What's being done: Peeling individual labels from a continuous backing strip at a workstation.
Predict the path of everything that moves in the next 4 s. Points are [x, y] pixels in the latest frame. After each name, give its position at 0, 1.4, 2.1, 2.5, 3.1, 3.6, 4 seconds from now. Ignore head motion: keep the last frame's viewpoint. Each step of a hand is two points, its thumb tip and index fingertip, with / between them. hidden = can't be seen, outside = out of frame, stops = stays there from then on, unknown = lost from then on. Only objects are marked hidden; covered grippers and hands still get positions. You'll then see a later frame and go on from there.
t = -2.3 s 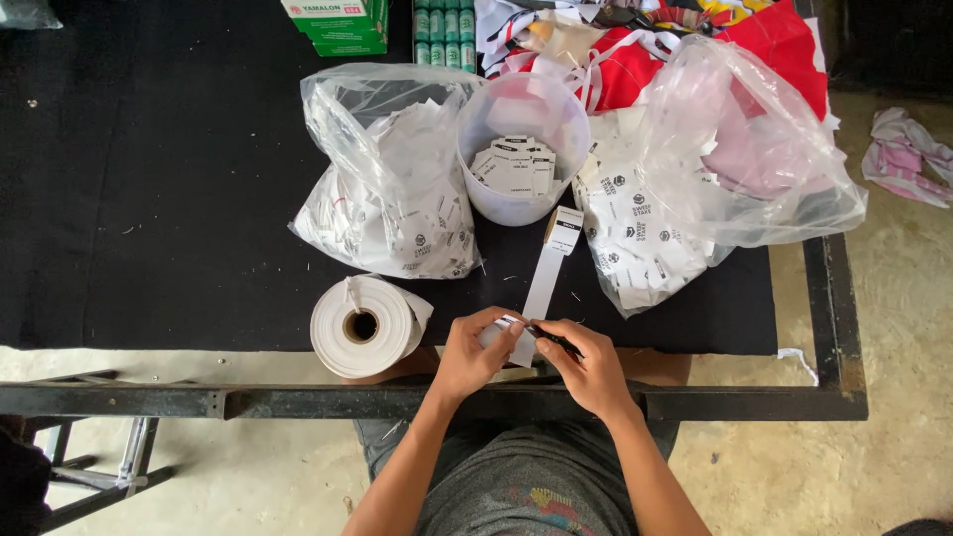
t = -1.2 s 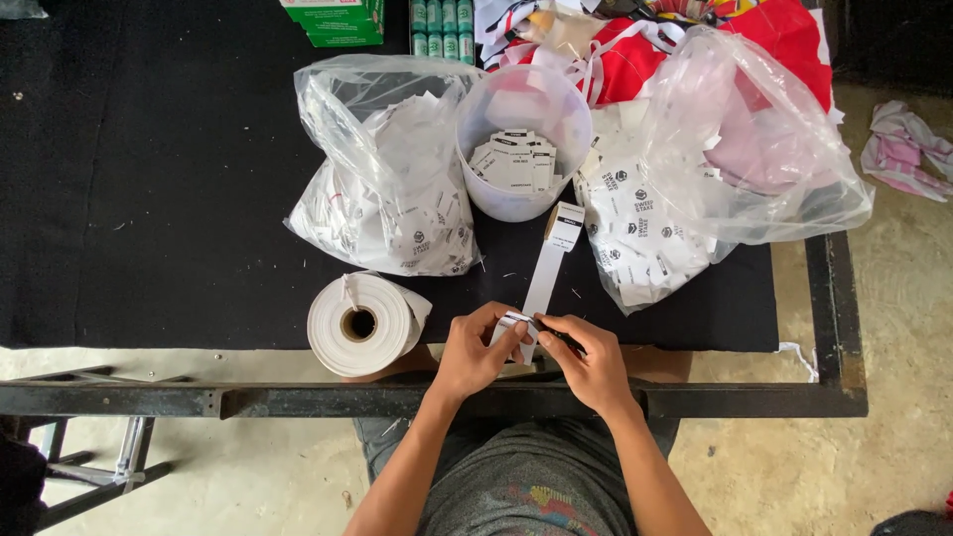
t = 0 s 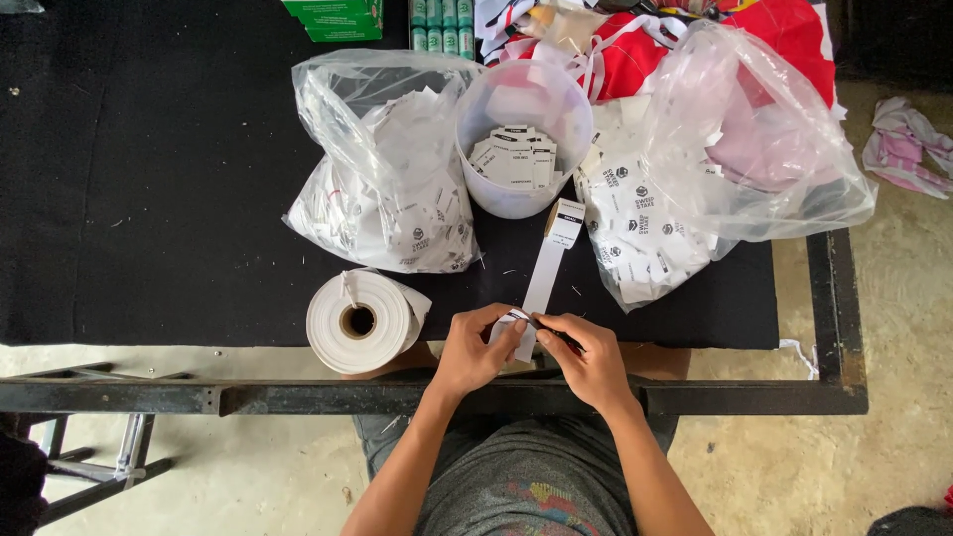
red and green thread snips: [554, 331] [556, 331] [563, 331] [563, 340] stops
left hand: [523, 321]/[530, 330] [523, 322]/[531, 329] [523, 321]/[531, 330] [527, 334]/[536, 341] [529, 333]/[541, 340] [532, 331]/[536, 354] [533, 334]/[535, 357]
right hand: [535, 330]/[530, 319] [537, 329]/[536, 323] [543, 326]/[543, 313] [538, 333]/[534, 333] [547, 328]/[544, 336] [553, 324]/[546, 335] [545, 334]/[538, 338]

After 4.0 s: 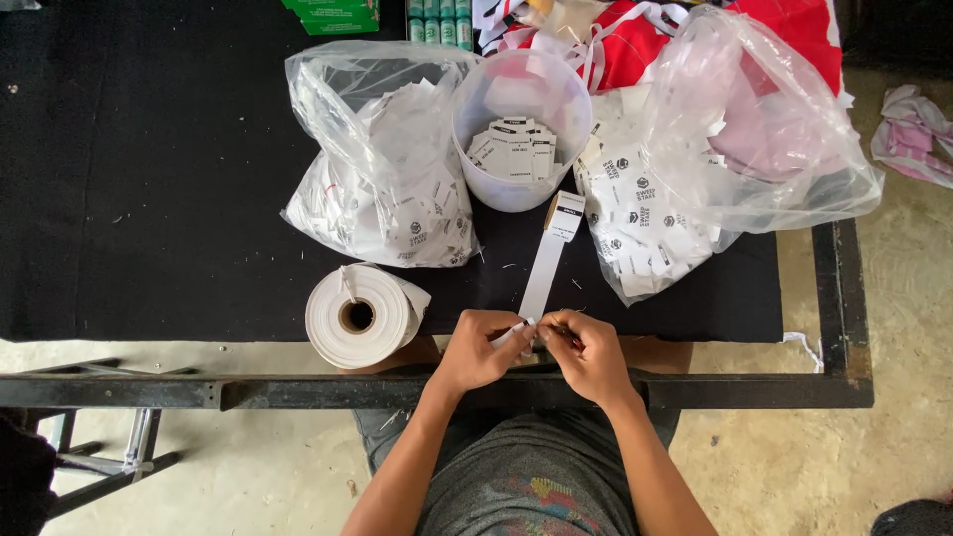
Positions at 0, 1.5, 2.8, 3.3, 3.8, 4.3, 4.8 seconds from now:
small stack of white printed labels: [511, 331] [498, 314] stops
left hand: [532, 328]/[534, 351] [518, 307]/[528, 302] [526, 312]/[529, 313] stops

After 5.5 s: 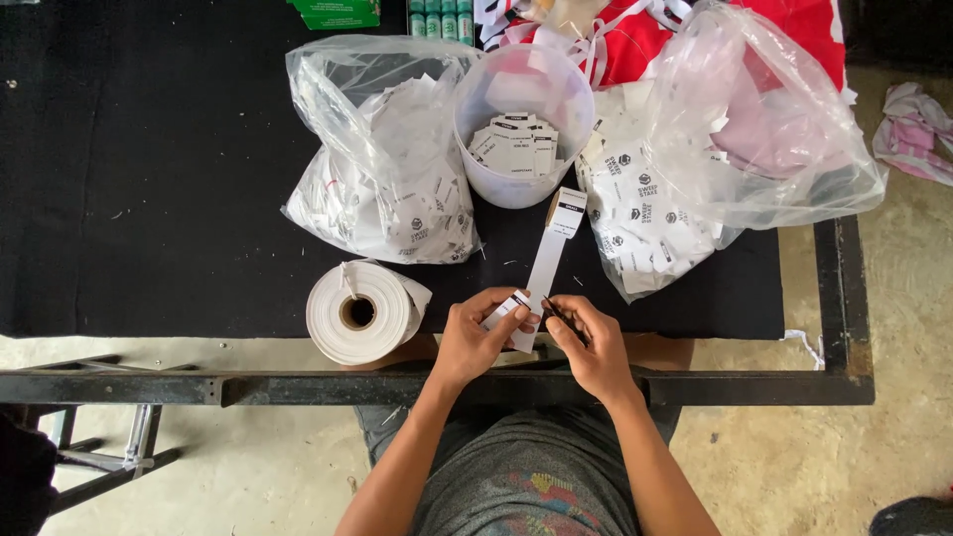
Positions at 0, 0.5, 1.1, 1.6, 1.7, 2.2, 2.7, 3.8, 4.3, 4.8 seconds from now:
red and green thread snips: [569, 320] [575, 327] [596, 301] [585, 296] [591, 290] stops
small stack of white printed labels: [508, 308] [519, 324] [511, 320] [508, 314] [510, 317] [537, 295] [533, 282] hidden hidden hidden
left hand: [530, 309]/[532, 297] [540, 329]/[545, 308] [527, 316]/[536, 314] [523, 311]/[526, 308] [528, 315]/[530, 312] [511, 301]/[516, 300] [490, 291]/[504, 333] [524, 123]/[514, 137] [510, 152]/[513, 161] [550, 115]/[517, 145]
right hand: [551, 313]/[542, 308] [541, 319]/[538, 325] [588, 300]/[608, 263] [569, 302]/[580, 271] [545, 312]/[548, 287] [575, 287]/[569, 283] [569, 299]/[568, 289] [545, 335]/[539, 318] stops

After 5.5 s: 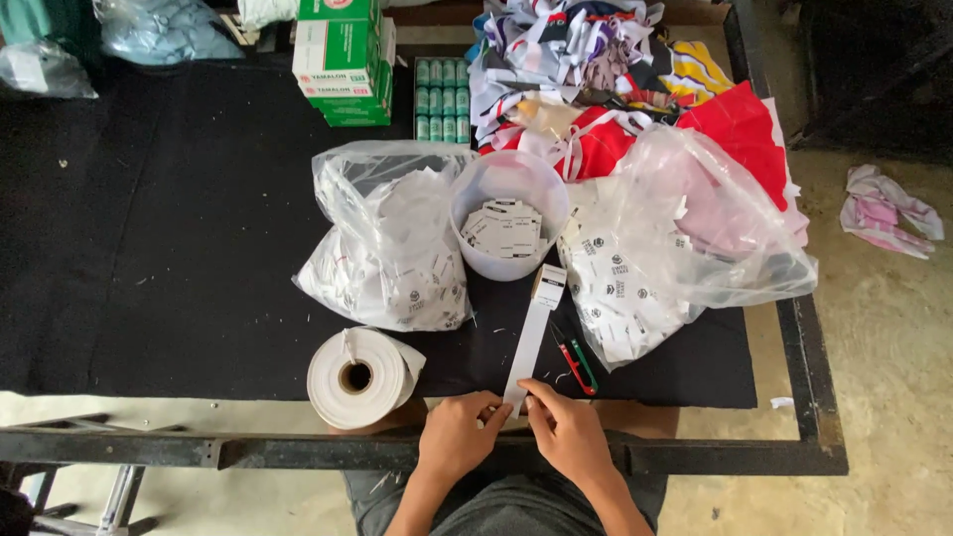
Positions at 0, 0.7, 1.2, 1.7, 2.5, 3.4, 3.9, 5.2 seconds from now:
left hand: [507, 409]/[504, 416] [495, 408]/[497, 442] [519, 399]/[523, 403] [520, 404]/[517, 409] [515, 396]/[511, 402] [516, 398]/[525, 400] [522, 402]/[522, 404] [518, 403]/[509, 395]
right hand: [527, 404]/[517, 381] [538, 407]/[525, 386] [531, 410]/[519, 394] [534, 400]/[540, 426] [531, 413]/[529, 402] [533, 411]/[528, 393] [542, 405]/[538, 387] [531, 400]/[523, 383]

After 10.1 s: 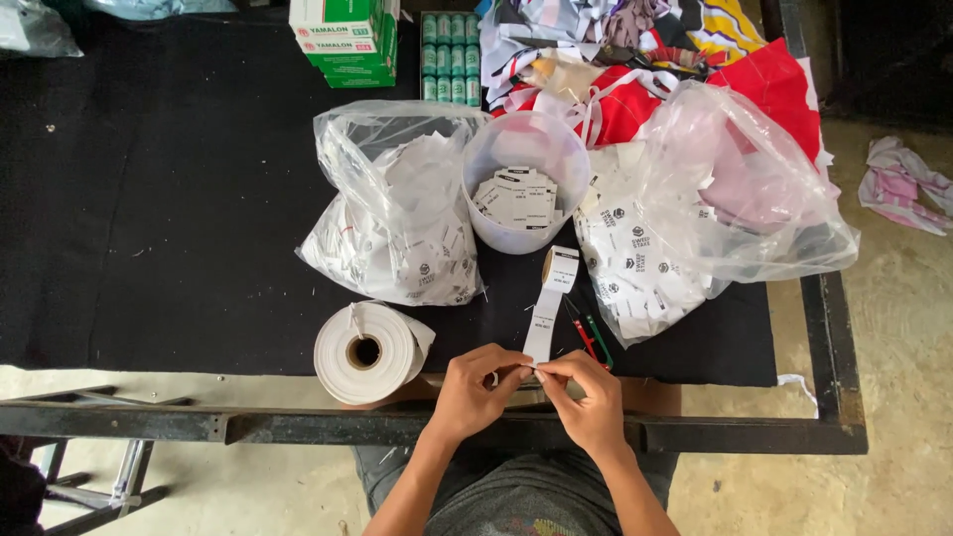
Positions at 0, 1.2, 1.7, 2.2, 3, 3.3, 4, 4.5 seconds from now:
red and green thread snips: [588, 335] [588, 335] [588, 335] [588, 335] [588, 335] [588, 335] [622, 339] [614, 347]
left hand: [527, 369]/[533, 363] [524, 370]/[528, 368] [527, 369]/[531, 358] [525, 370]/[530, 356] [530, 376]/[533, 367] [523, 367]/[526, 365] [536, 388]/[534, 387] [544, 399]/[544, 398]
right hand: [539, 374]/[537, 370] [538, 375]/[537, 374] [538, 376]/[537, 375] [543, 376]/[540, 373] [541, 380]/[535, 373] [563, 359]/[558, 348] [613, 346]/[615, 350] [601, 354]/[603, 326]

